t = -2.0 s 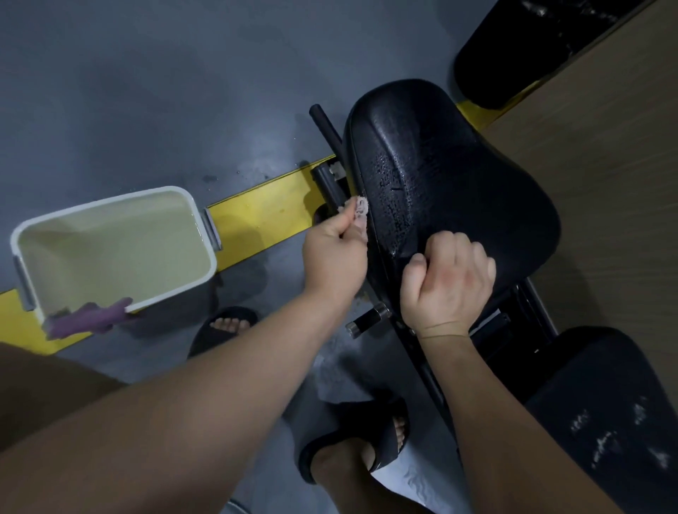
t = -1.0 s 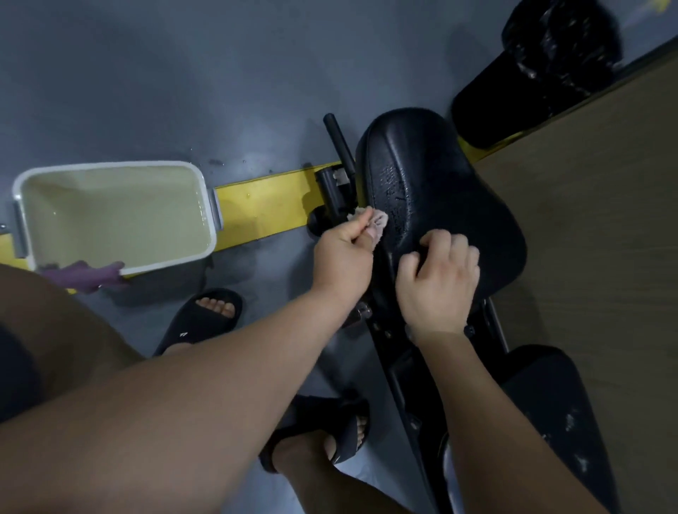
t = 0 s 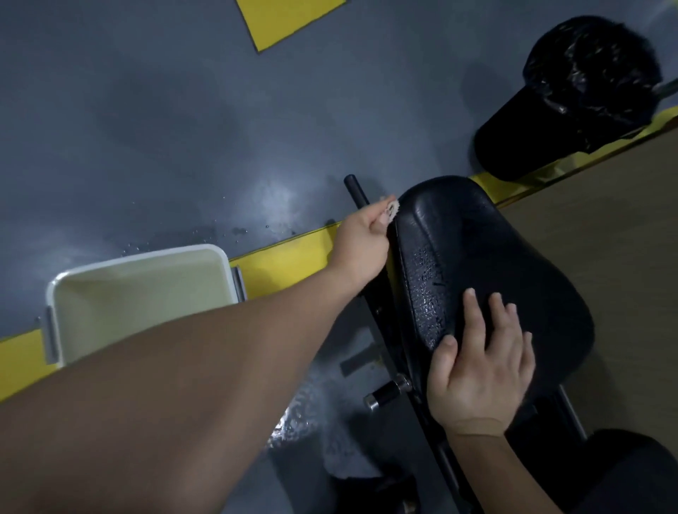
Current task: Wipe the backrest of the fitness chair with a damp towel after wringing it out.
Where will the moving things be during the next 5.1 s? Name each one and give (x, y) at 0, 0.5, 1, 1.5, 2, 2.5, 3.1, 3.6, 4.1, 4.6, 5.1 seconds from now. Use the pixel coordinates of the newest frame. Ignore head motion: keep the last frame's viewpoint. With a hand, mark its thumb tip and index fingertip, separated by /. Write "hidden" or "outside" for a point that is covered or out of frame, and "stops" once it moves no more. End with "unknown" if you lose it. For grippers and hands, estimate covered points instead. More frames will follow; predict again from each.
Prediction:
small pale pink cloth: (390, 211) (415, 181) (429, 175) (452, 176) (477, 178) (476, 245) (441, 206) (445, 273) (462, 236) (502, 219) (544, 259)
left hand: (382, 219)/(391, 203) (405, 182)/(426, 180) (431, 170)/(432, 183) (444, 171)/(444, 182) (480, 181)/(481, 177) (433, 245)/(469, 256) (409, 230)/(450, 210) (409, 288)/(445, 281) (432, 235)/(465, 239) (483, 217)/(516, 217) (526, 243)/(531, 261)

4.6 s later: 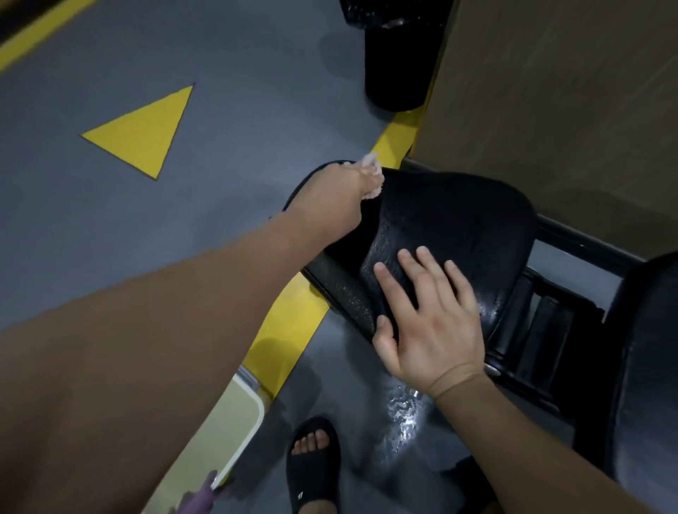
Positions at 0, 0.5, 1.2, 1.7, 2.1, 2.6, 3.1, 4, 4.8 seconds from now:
small pale pink cloth: (369, 175) (429, 178) (432, 183) (362, 166) (333, 153) (351, 156) (367, 159) (408, 167) (347, 156)
left hand: (350, 187)/(380, 163) (401, 179)/(424, 187) (393, 193)/(440, 187) (326, 190)/(367, 174) (331, 160)/(339, 166) (319, 162)/(324, 172) (371, 158)/(363, 164) (407, 165)/(399, 174) (333, 159)/(338, 167)

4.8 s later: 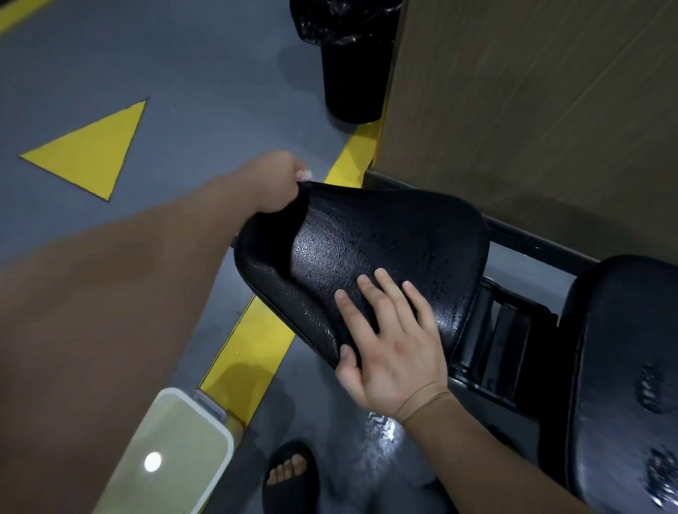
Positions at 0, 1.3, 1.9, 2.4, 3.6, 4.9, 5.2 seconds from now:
small pale pink cloth: (304, 176) (266, 320) (331, 359) (481, 345) (448, 347) (423, 187) (364, 184)
left hand: (289, 180)/(295, 187) (254, 315)/(269, 310) (314, 350)/(329, 357) (447, 335)/(404, 368) (407, 347)/(395, 353) (354, 247)/(338, 226) (351, 248)/(334, 225)
right hand: (349, 344)/(349, 290) (352, 337)/(348, 289) (386, 335)/(377, 346) (516, 319)/(539, 346) (478, 309)/(508, 311) (436, 194)/(424, 192) (365, 183)/(362, 192)

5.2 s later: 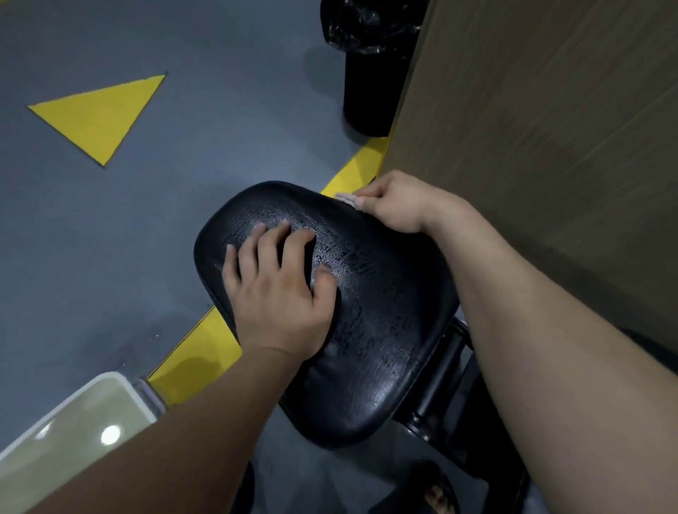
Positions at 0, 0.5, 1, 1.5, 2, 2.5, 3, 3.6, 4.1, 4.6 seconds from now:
small pale pink cloth: (347, 199) (311, 188) (306, 187) (283, 182) (398, 209) (415, 219) (458, 241) (462, 295) (466, 306) (463, 306)
left hand: (316, 264)/(305, 236) (313, 267)/(305, 239) (315, 268)/(305, 237) (314, 267)/(305, 236) (313, 268)/(303, 239) (312, 269)/(302, 238) (310, 270)/(302, 238) (310, 271)/(304, 240) (312, 270)/(304, 241) (350, 317)/(355, 275)
right hand: (348, 198)/(346, 206) (324, 196)/(323, 192) (314, 191)/(318, 198) (290, 179)/(295, 192) (391, 213)/(399, 230) (405, 209)/(420, 232) (458, 228)/(444, 263) (466, 289)/(436, 309) (465, 306)/(455, 343) (469, 322)/(451, 306)

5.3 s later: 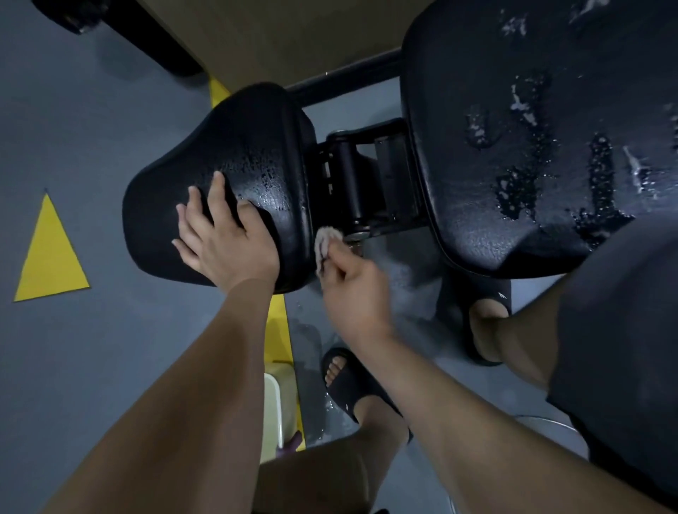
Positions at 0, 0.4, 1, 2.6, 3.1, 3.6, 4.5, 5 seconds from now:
small pale pink cloth: (325, 246) (321, 245) (274, 158) (216, 130) (255, 173) (249, 222) (211, 286) (187, 261)
left hand: (241, 207)/(216, 179) (239, 207)/(215, 178) (237, 209)/(213, 180) (230, 214)/(211, 189) (225, 216)/(212, 187) (225, 281)/(192, 252) (205, 292)/(178, 262) (188, 283)/(164, 263)
right hand: (331, 263)/(319, 246) (324, 259)/(316, 234) (281, 160)/(282, 161) (210, 133)/(228, 131) (256, 175)/(265, 172) (264, 239)/(256, 237) (221, 289)/(215, 288) (194, 263)/(188, 262)

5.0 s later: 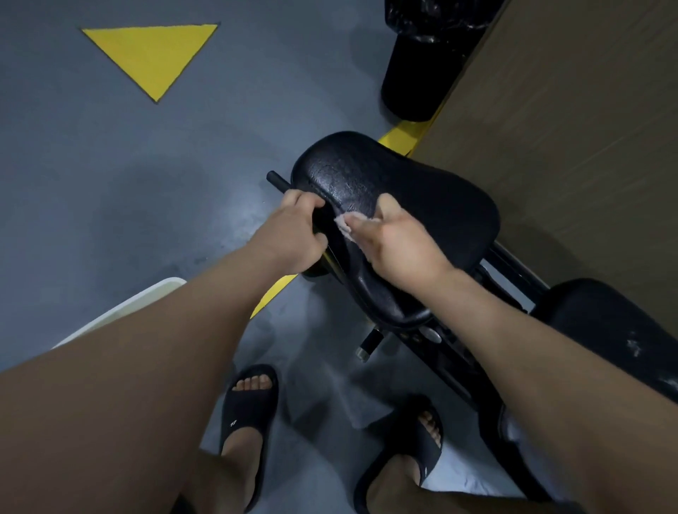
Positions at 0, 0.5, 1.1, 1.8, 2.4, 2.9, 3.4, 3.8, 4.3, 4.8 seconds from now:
small pale pink cloth: (350, 224) (338, 196) (317, 162) (354, 146) (451, 183) (460, 211) (515, 357) (622, 473) (641, 505) hidden
left hand: (321, 231)/(318, 199) (339, 246)/(304, 186) (338, 246)/(289, 177) (358, 244)/(337, 181) (373, 250)/(347, 186) (371, 251)/(345, 186) (429, 265)/(416, 241) (517, 345)/(506, 327) (253, 307)/(251, 310) (67, 429)/(64, 424)
right hand: (356, 232)/(346, 224) (345, 194)/(333, 184) (322, 162)/(322, 163) (366, 149)/(359, 147) (455, 197)/(446, 186) (464, 219)/(456, 211) (497, 327)/(486, 345) (613, 448)/(610, 450) (405, 359)/(392, 348) (132, 398)/(128, 396)

